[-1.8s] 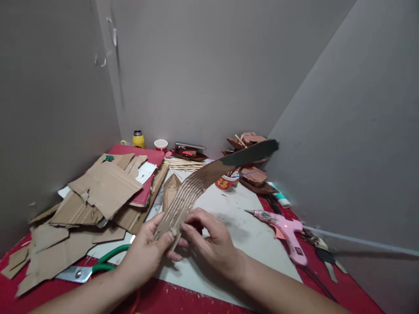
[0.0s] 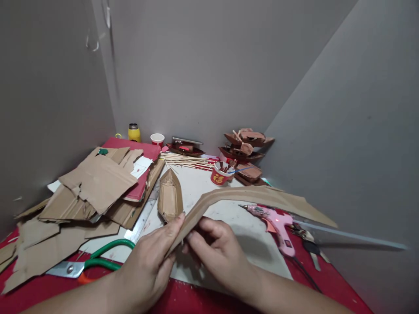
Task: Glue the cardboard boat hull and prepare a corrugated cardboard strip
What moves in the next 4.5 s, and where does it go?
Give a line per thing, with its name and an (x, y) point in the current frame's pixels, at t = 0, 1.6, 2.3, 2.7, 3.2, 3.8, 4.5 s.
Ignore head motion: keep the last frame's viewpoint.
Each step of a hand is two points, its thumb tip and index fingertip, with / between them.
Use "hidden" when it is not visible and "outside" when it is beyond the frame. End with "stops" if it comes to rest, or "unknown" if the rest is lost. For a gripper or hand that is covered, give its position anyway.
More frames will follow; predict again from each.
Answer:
corrugated cardboard strip with green end: (226, 194) (165, 147) (199, 182) (202, 184) (198, 164) (174, 147) (188, 163)
left hand: (168, 250)/(187, 218) (155, 200)/(159, 195) (173, 230)/(181, 213) (172, 235)/(182, 215) (172, 225)/(177, 219) (173, 221)/(176, 205) (180, 232)/(181, 217)

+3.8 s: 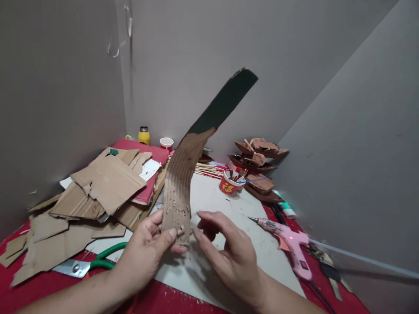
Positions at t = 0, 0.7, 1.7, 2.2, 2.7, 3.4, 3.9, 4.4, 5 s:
corrugated cardboard strip with green end: (190, 152) (202, 168) (223, 179) (228, 185) (242, 212) (247, 232) (244, 238) (239, 244) (255, 200)
left hand: (185, 227)/(188, 211) (192, 240)/(192, 223) (190, 236)/(197, 238) (178, 247)/(183, 239) (186, 230)/(184, 233) (172, 236)/(174, 229) (175, 229)/(173, 233) (167, 232)/(169, 231) (173, 222)/(176, 220)
right hand: (197, 234)/(194, 217) (190, 237)/(184, 239) (193, 222)/(196, 243) (196, 220)/(197, 243) (191, 225)/(192, 248) (194, 229)/(186, 256) (192, 234)/(184, 256) (189, 241)/(181, 260) (201, 215)/(194, 233)

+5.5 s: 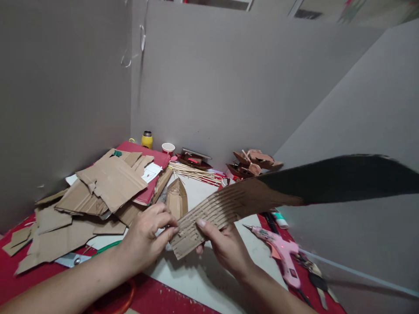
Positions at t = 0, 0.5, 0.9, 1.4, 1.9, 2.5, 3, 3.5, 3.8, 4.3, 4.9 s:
corrugated cardboard strip with green end: (241, 199) (241, 185) (227, 187) (226, 192) (238, 179) (240, 190) (235, 211) (231, 220) (239, 218) (232, 215) (242, 200)
left hand: (174, 226)/(176, 231) (179, 240)/(180, 248) (182, 244)/(187, 246) (181, 242)/(182, 249) (183, 265)/(181, 272) (184, 229)/(180, 226) (176, 231)/(172, 232) (170, 231)/(171, 232) (179, 225)/(174, 230) (174, 237)/(177, 244) (169, 239)/(176, 237)
right hand: (197, 219)/(193, 236) (206, 206)/(203, 220) (197, 218)/(196, 238) (195, 220)/(195, 238) (208, 205)/(209, 218) (202, 213)/(200, 229) (193, 224)/(189, 247) (194, 226)/(191, 251) (196, 222)/(191, 245) (192, 232)/(188, 252) (199, 220)/(191, 243)

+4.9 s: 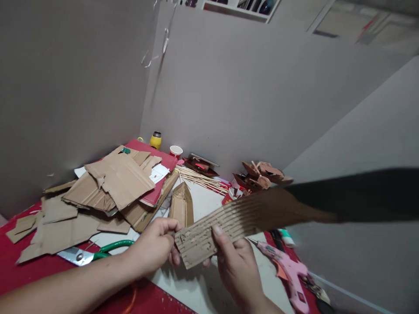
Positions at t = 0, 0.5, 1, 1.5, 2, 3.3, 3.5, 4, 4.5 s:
corrugated cardboard strip with green end: (261, 212) (221, 190) (212, 187) (207, 195) (186, 182) (178, 164) (178, 166) (193, 184) (188, 182)
left hand: (177, 244)/(185, 242) (197, 238)/(199, 247) unknown
right hand: (211, 227)/(200, 251) (206, 219)/(207, 231) (189, 248)/(184, 242) (186, 259)/(180, 266) (182, 266)/(177, 268) outside (196, 268)/(190, 265) (184, 264)/(180, 256) (188, 259)/(184, 262)

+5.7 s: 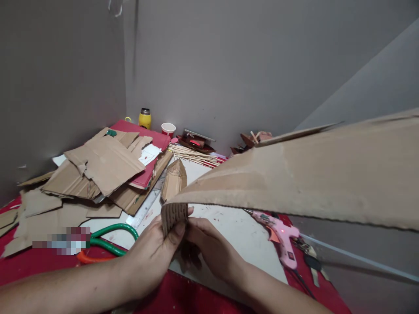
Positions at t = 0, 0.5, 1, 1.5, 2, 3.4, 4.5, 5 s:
corrugated cardboard strip with green end: (219, 186) (155, 144) (189, 171) (202, 187) (193, 168) (182, 154) (171, 234) (171, 233)
left hand: (188, 221)/(199, 217) (166, 195)/(181, 199) (173, 207)/(189, 231) (182, 221)/(188, 249) (169, 202)/(186, 222) (169, 196)/(182, 210) (177, 208)/(181, 203) (186, 232)/(192, 222)
right hand: (179, 230)/(186, 250) (185, 224)/(184, 229) (184, 233)/(178, 225) (181, 238)/(178, 245) (206, 210)/(204, 211) (178, 246)/(172, 240) (181, 225)/(183, 224) (186, 223)/(186, 231)

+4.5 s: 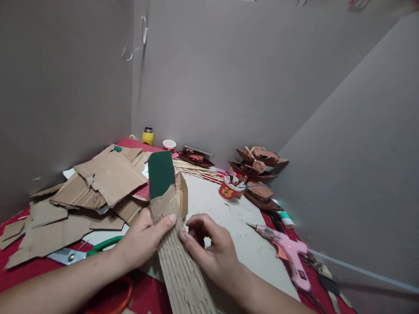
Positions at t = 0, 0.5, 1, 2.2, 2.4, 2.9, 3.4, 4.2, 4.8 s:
corrugated cardboard strip with green end: (173, 242) (174, 241) (171, 232) outside outside outside outside (215, 257) (213, 268)
left hand: (179, 215)/(182, 212) (187, 239)/(194, 230) (187, 231)/(189, 222) outside outside outside outside (106, 264)/(108, 245) (101, 268)/(100, 247)
right hand: (182, 234)/(185, 233) (188, 232)/(188, 240) (193, 229)/(198, 242) outside outside outside (248, 282)/(229, 285) (214, 220)/(212, 215) (223, 231)/(218, 222)

